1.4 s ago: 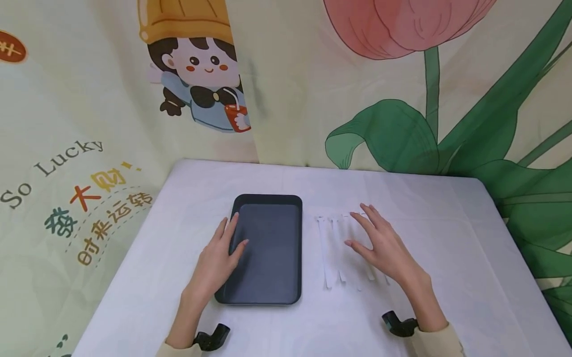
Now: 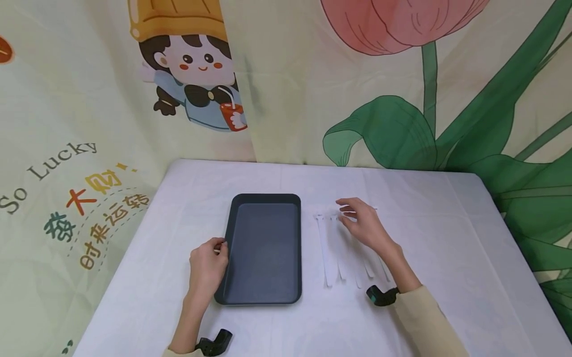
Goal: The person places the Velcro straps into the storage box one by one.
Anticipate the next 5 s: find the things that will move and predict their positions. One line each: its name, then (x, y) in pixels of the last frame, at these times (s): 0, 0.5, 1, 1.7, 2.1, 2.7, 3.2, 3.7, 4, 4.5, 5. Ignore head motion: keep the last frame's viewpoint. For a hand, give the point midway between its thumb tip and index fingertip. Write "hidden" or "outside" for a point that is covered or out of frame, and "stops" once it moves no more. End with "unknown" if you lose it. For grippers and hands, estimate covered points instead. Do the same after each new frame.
white Velcro strap: (335, 250) (335, 250) (335, 250) (335, 250) (336, 248) (339, 249) (332, 246) (318, 245) (307, 241) (284, 242) (261, 243)
right hand: (323, 210) (322, 205) (319, 206) (318, 213) (319, 213) (320, 209) (314, 204) (300, 202) (290, 201) (270, 201) (249, 203)

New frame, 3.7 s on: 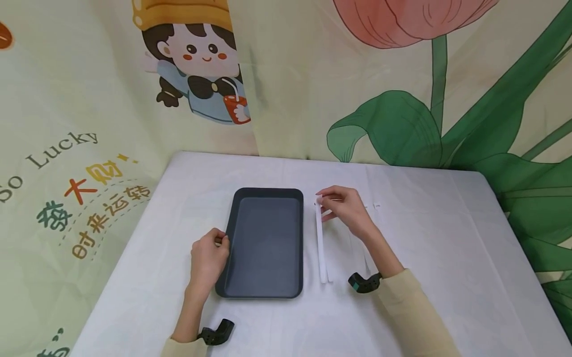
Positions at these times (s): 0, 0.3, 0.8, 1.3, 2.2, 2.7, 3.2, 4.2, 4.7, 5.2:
white Velcro strap: (320, 241) (309, 238) (286, 237) (263, 238) (244, 239) (239, 241) (235, 245) stops
right hand: (303, 198) (293, 196) (273, 196) (251, 198) (232, 201) (228, 206) (226, 211) (230, 207) (234, 205) (256, 201)

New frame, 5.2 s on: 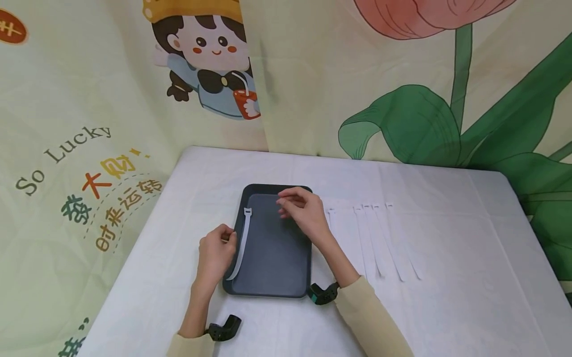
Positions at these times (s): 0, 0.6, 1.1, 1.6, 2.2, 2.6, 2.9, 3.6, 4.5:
white Velcro strap: (331, 229) (331, 229) (331, 229) (331, 229) (331, 229) (331, 229) (336, 243) (336, 241) (328, 240)
right hand: (265, 198) (292, 194) (315, 190) (320, 194) (316, 200) (318, 202) (317, 204) (318, 201) (312, 192)

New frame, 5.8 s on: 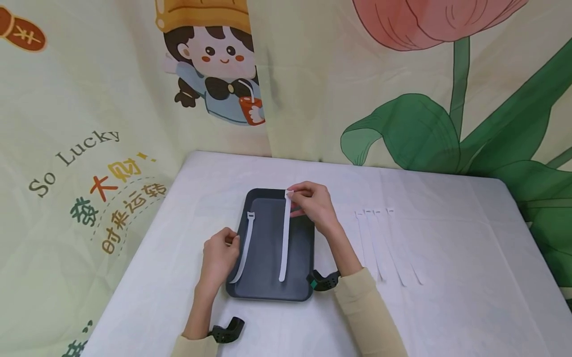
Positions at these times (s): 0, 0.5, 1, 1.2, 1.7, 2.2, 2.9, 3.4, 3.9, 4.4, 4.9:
white Velcro strap: (286, 236) (273, 237) (267, 235) (266, 236) (260, 239) stops
right hand: (274, 192) (262, 194) (255, 195) (254, 196) (249, 200) (247, 204) (248, 205) (250, 201) (259, 199) (276, 201) (305, 203)

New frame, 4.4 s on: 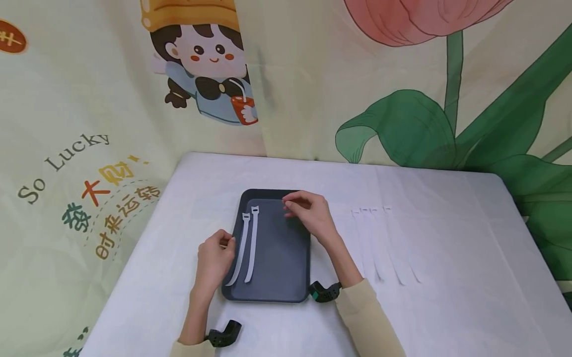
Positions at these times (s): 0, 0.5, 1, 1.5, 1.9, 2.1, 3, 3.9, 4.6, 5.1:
white Velcro strap: (361, 250) (361, 250) (361, 250) (361, 250) (361, 250) (361, 250) (360, 251) (360, 249) (356, 245) (332, 245)
right hand: (270, 201) (299, 203) (336, 200) (342, 199) (340, 201) (339, 203) (338, 210) (338, 206) (338, 201) (319, 199)

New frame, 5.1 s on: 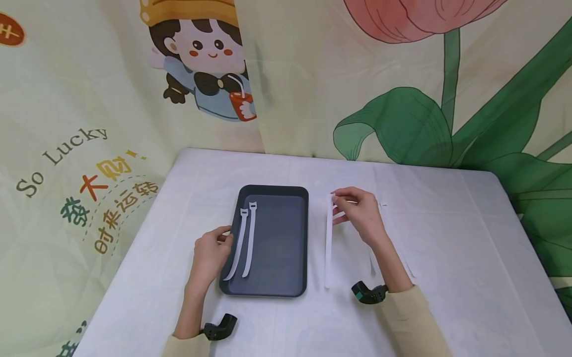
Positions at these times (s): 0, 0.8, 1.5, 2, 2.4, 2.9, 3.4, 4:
white Velcro strap: (329, 241) (298, 238) (281, 235) (271, 235) (266, 238) (261, 242) (259, 247) (257, 250)
right hand: (317, 196) (288, 195) (270, 193) (261, 195) (256, 198) (251, 203) (248, 208) (248, 208)

